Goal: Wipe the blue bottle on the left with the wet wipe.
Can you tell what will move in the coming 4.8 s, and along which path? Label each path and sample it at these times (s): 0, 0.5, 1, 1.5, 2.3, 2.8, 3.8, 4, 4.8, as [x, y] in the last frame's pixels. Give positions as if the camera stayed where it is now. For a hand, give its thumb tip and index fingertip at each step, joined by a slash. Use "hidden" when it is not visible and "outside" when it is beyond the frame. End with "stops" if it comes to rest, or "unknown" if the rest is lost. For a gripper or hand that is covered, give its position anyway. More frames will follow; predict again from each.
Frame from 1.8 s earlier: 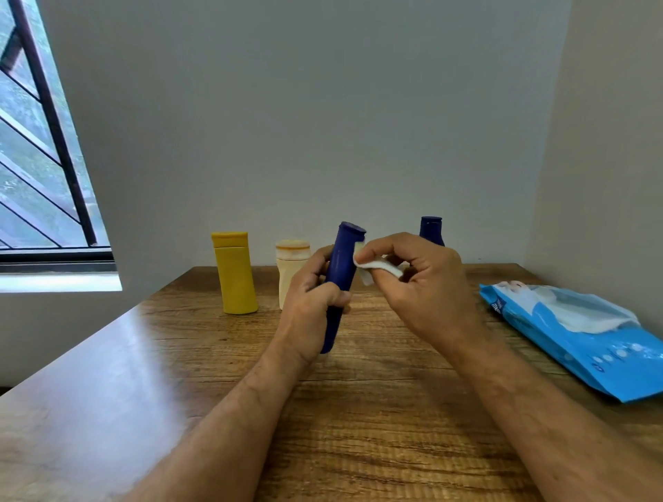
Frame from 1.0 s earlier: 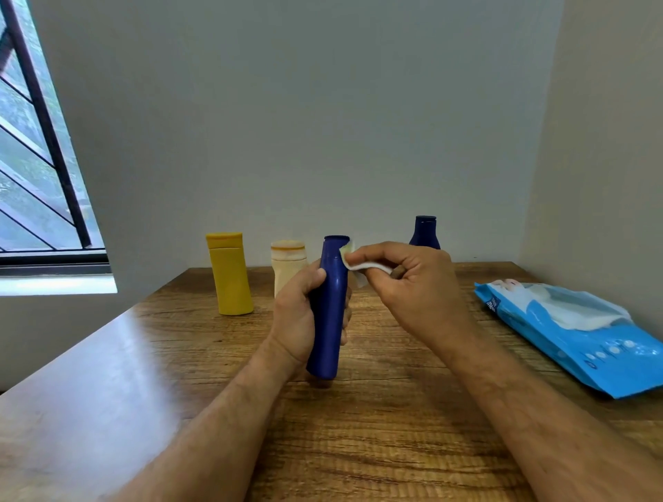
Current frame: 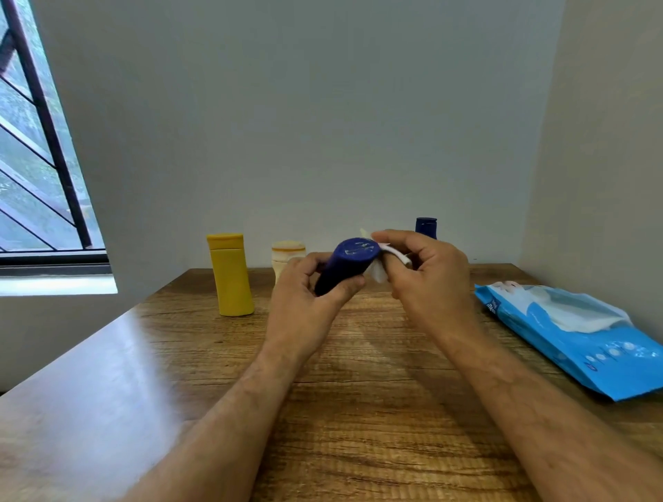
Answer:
dark blue bottle: [343, 267] [339, 278] [332, 277] [329, 282] [332, 273] [333, 276] [347, 268] [354, 280] [366, 296]
white wet wipe: [384, 254] [376, 257] [372, 260] [366, 271] [378, 253] [368, 260] [384, 256] [379, 253] [395, 254]
left hand: [366, 274]/[350, 258] [352, 298]/[333, 275] [347, 295]/[329, 275] [347, 298]/[328, 279] [349, 292]/[327, 276] [353, 294]/[333, 278] [357, 280]/[349, 249] [346, 292]/[359, 257] [375, 321]/[361, 272]
right hand: [382, 248]/[374, 229] [371, 257]/[360, 247] [367, 261]/[355, 250] [360, 271]/[346, 262] [380, 243]/[368, 238] [363, 258]/[351, 250] [384, 245]/[371, 239] [380, 249]/[368, 241] [394, 243]/[384, 240]

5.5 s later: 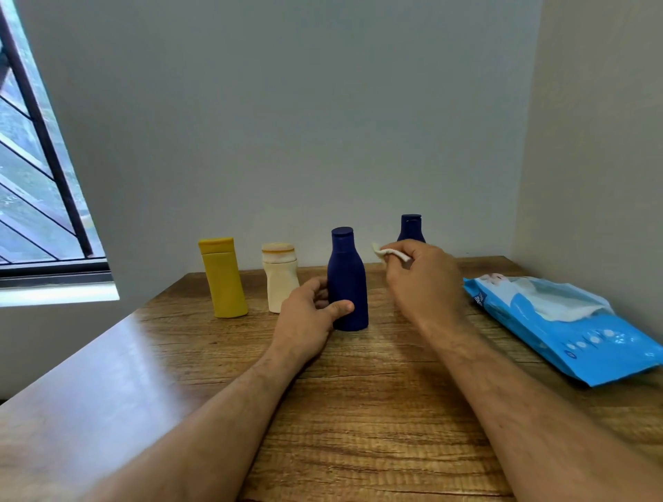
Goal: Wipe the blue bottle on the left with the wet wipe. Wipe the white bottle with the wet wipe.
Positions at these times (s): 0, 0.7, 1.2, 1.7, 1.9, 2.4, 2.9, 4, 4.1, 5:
dark blue bottle: [347, 279] [356, 266] [357, 265] [338, 255] stops
white wet wipe: [388, 253] [386, 255] [384, 256] [385, 257] [381, 258] [375, 260] [362, 266] [326, 320] [336, 293] [324, 308]
white bottle with orange cap: [281, 276] [281, 276] [281, 276] [281, 276] [281, 276] [278, 271] [297, 266] [296, 290] [306, 298] [306, 291]
left hand: [350, 302]/[337, 275] [354, 289]/[343, 269] [354, 308]/[338, 274] [325, 278]/[303, 270] [315, 273]/[268, 262] [320, 276]/[256, 275] [327, 263]/[294, 269] [292, 271]/[329, 279] [305, 274]/[338, 279] [312, 275]/[345, 280]
right hand: [389, 251]/[384, 242] [386, 253]/[382, 244] [384, 255]/[379, 246] [386, 258]/[383, 244] [382, 260]/[379, 247] [375, 262]/[370, 250] [362, 266]/[351, 259] [323, 321]/[308, 315] [334, 291]/[320, 284] [317, 311]/[306, 297]

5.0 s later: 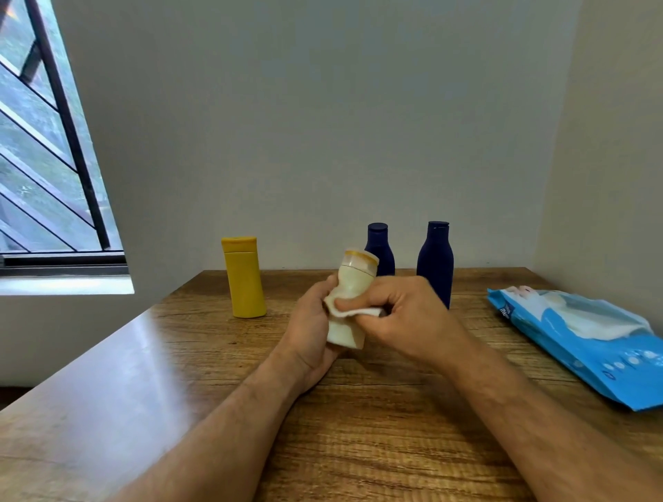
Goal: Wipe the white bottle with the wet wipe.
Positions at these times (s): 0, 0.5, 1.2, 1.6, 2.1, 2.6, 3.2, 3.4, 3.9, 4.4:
white wet wipe: [352, 312] [363, 288] [358, 307] [371, 277] [374, 280] [370, 283] [368, 286] [372, 269] [387, 260] [351, 327]
white bottle with orange cap: [351, 295] [347, 298] [338, 288] [355, 301] [363, 304] [355, 299] [334, 295] [331, 295] [348, 298] [343, 294]
left hand: [338, 277]/[371, 284] [349, 286]/[354, 269] [317, 265]/[351, 268] [335, 274]/[363, 276] [339, 283]/[368, 285] [345, 279]/[362, 280] [339, 262]/[341, 274] [327, 267]/[333, 272] [337, 275]/[356, 266] [328, 268]/[352, 255]
right hand: [344, 314]/[333, 300] [358, 289]/[346, 273] [355, 306]/[339, 297] [367, 279]/[356, 266] [369, 280]/[357, 271] [367, 281]/[353, 272] [364, 286]/[352, 277] [377, 262]/[369, 249] [388, 258]/[382, 255] [352, 322]/[331, 320]

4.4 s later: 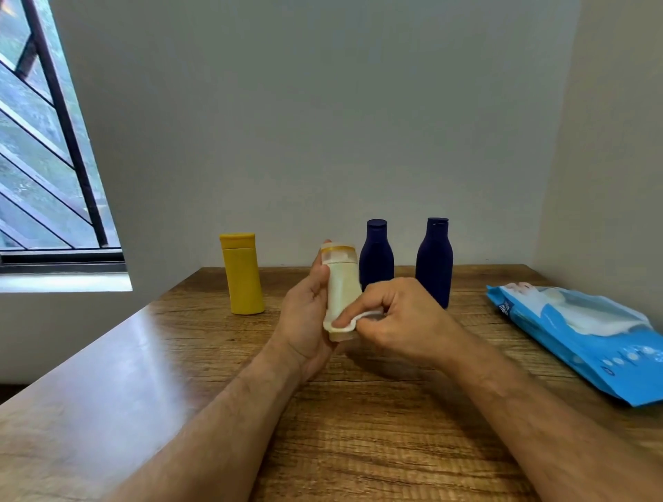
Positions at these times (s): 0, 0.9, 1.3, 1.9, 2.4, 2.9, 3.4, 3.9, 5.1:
white wet wipe: [350, 325] [391, 257] [374, 270] [368, 269] [360, 276] [411, 245] [374, 275] [402, 248] [361, 284]
white bottle with orange cap: [342, 291] [343, 282] [344, 281] [338, 278] [334, 280] [334, 272] [339, 279] [333, 274] [343, 292]
left hand: [328, 266]/[352, 253] [365, 302]/[341, 263] [361, 301]/[342, 267] [358, 290]/[335, 262] [355, 289]/[333, 263] [358, 286]/[328, 256] [353, 290]/[337, 266] [347, 285]/[325, 258] [351, 298]/[350, 271]
right hand: [351, 320]/[330, 318] [391, 249]/[381, 247] [371, 267]/[359, 257] [366, 264]/[356, 253] [359, 277]/[342, 257] [418, 240]/[408, 233] [359, 272]/[350, 257] [401, 239]/[394, 227] [349, 281]/[345, 267]

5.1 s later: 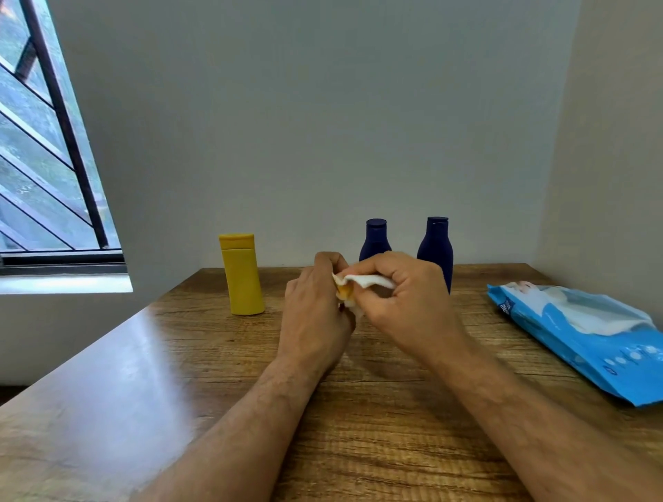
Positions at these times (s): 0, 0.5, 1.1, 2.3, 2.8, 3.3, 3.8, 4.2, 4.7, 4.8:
white wet wipe: [360, 284] [377, 275] [387, 262] [366, 288] [384, 267] [398, 259] [375, 276] [381, 277] [371, 281] [369, 282]
white bottle with orange cap: [343, 292] [342, 281] [348, 281] [315, 282] [347, 286] [349, 316] [344, 317] [348, 315] [349, 325] [350, 325]
left hand: [351, 298]/[349, 271] [362, 290]/[338, 267] [361, 296]/[345, 267] [330, 300]/[342, 273] [352, 299]/[347, 270] [347, 276]/[359, 273] [331, 265]/[360, 280] [337, 259]/[368, 281] [346, 263]/[349, 275] [346, 261]/[352, 274]
right hand: [349, 280]/[344, 267] [363, 269]/[357, 256] [379, 254]/[372, 246] [357, 283]/[344, 276] [375, 258]/[358, 262] [398, 246]/[388, 249] [369, 262]/[359, 263] [370, 267]/[365, 266] [362, 275]/[353, 264] [361, 278]/[349, 267]

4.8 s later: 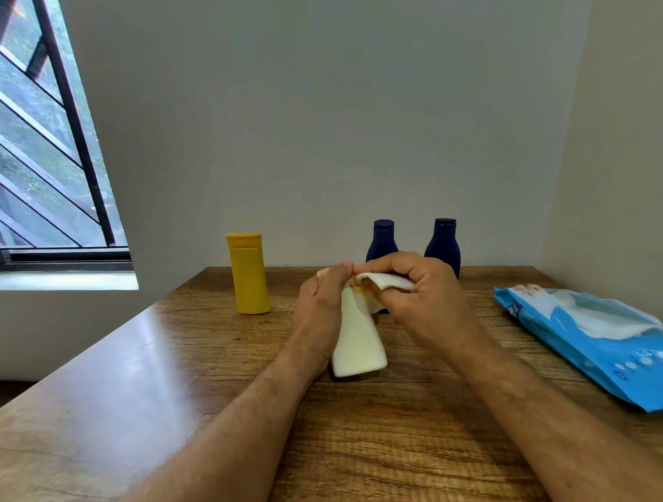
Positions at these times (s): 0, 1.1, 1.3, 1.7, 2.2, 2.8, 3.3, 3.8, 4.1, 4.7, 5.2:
white wet wipe: [377, 284] [385, 275] [376, 285] [371, 293] [365, 298] [370, 295] [365, 310] [367, 310] [381, 282] [373, 292] [361, 310]
white bottle with orange cap: [356, 326] [345, 290] [327, 284] [340, 287] stops
left hand: [354, 262]/[359, 275] [334, 262]/[330, 258] [307, 265]/[319, 259] [325, 263]/[328, 264] [320, 263]/[327, 264] [324, 267]/[333, 266] [323, 267]/[329, 266] [325, 267]/[332, 266] [329, 267]/[335, 268] [342, 257]/[332, 267] [323, 258]/[327, 258]
right hand: [368, 279]/[357, 268] [374, 267]/[369, 252] [369, 279]/[365, 264] [364, 291]/[353, 276] [351, 297]/[343, 287] [357, 296]/[347, 280] [349, 315]/[338, 296] [349, 318]/[340, 298] [364, 283]/[363, 265] [357, 292]/[352, 277] [345, 316]/[335, 301]

